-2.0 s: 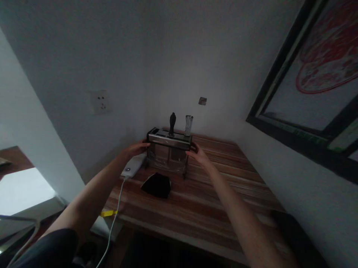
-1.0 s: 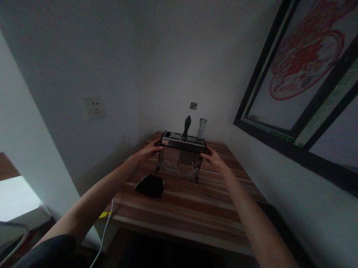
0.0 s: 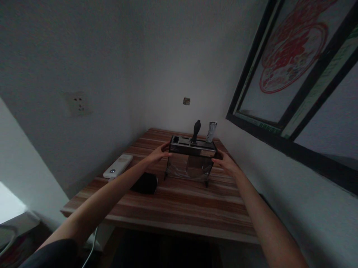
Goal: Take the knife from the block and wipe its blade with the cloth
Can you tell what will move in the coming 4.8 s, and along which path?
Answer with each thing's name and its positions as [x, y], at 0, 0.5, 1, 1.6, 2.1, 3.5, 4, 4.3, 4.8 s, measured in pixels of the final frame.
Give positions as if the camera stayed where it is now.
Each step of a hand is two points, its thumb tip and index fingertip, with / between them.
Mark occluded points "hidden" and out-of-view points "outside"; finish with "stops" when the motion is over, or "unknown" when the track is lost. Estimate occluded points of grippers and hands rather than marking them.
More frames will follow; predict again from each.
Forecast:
black and white cloth: [145, 184] [145, 184] [145, 184] [145, 184] [145, 184] [174, 191] [182, 197] stops
left hand: [172, 155]/[174, 141] [171, 156]/[173, 142] [170, 156]/[173, 142] [168, 157]/[170, 142] [142, 171]/[141, 169] [165, 189]/[168, 178] [174, 189]/[177, 180] [174, 190]/[175, 185] [174, 190]/[176, 185]
right hand: [211, 160]/[210, 148] [210, 161]/[209, 148] [210, 161]/[209, 150] [213, 160]/[211, 150] [184, 190]/[182, 189] [184, 190]/[185, 186] [192, 193]/[191, 188] stops

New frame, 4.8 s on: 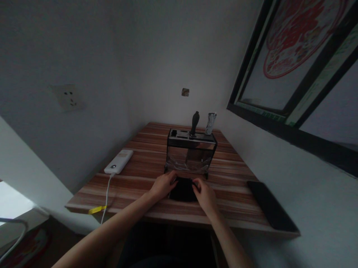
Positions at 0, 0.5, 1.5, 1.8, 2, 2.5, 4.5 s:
black-handled honing steel: [194, 129] [194, 129] [194, 129] [194, 129] [190, 133] [193, 134] [193, 122]
right hand: [194, 185]/[193, 183] [195, 186]/[194, 184] [203, 127]/[198, 127] [191, 126]/[187, 129] [190, 126]/[187, 133] [190, 130]/[191, 132] [193, 111]/[195, 113]

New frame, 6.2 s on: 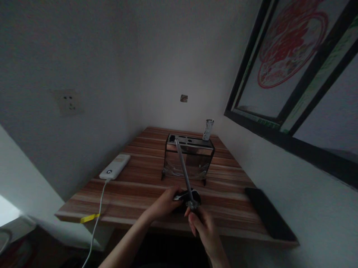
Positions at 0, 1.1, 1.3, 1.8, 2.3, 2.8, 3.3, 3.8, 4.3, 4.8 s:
black and white cloth: [186, 199] [180, 194] [179, 193] [180, 192] [178, 193] [178, 194] [174, 191] [165, 176] [147, 159] [146, 154]
black-handled honing steel: [187, 179] [176, 187] [175, 186] [170, 173] [169, 172] [167, 172] [164, 173] [172, 199] [170, 197] [171, 194]
right hand: [189, 212]/[184, 216] [183, 215]/[178, 223] [181, 215]/[176, 225] [180, 216]/[176, 227] [178, 217]/[174, 229] [176, 219]/[173, 229] [175, 219]/[170, 220] [176, 221]/[172, 216] [182, 226]/[180, 220] [183, 222]/[180, 217]

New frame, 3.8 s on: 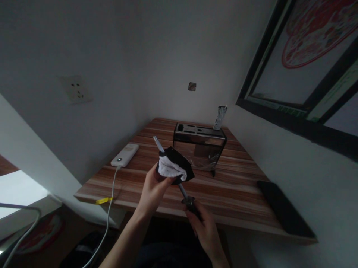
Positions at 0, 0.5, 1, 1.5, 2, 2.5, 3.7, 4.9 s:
black and white cloth: [175, 165] [156, 147] [155, 142] [156, 142] [174, 156] [184, 166] [189, 178] [173, 157]
black-handled honing steel: [182, 188] [180, 187] [180, 183] [181, 186] [185, 188] hidden [177, 160] [182, 178]
left hand: [178, 174]/[174, 164] [158, 153]/[157, 147] [157, 148]/[157, 144] [161, 151]/[159, 146] [176, 167]/[175, 163] [188, 177]/[188, 173] [191, 184]/[188, 172] [177, 163]/[173, 154]
right hand: [186, 210]/[182, 205] [192, 216]/[189, 209] [193, 211]/[190, 206] stops

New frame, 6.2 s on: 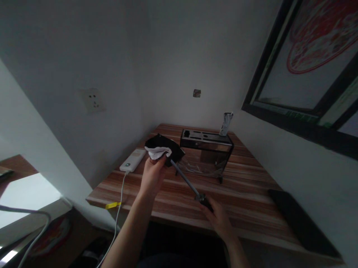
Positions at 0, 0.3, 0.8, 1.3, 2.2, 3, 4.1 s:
black and white cloth: [163, 149] [187, 163] [198, 181] [198, 181] [188, 173] [165, 147] [187, 158]
black-handled honing steel: [190, 184] [196, 185] [184, 162] [184, 164] [196, 190] [191, 185] [198, 183]
left hand: [168, 155]/[167, 151] [190, 170]/[190, 166] [203, 191]/[200, 182] [205, 191]/[199, 178] [194, 181]/[190, 173] [169, 148]/[166, 144] [189, 161]/[188, 156]

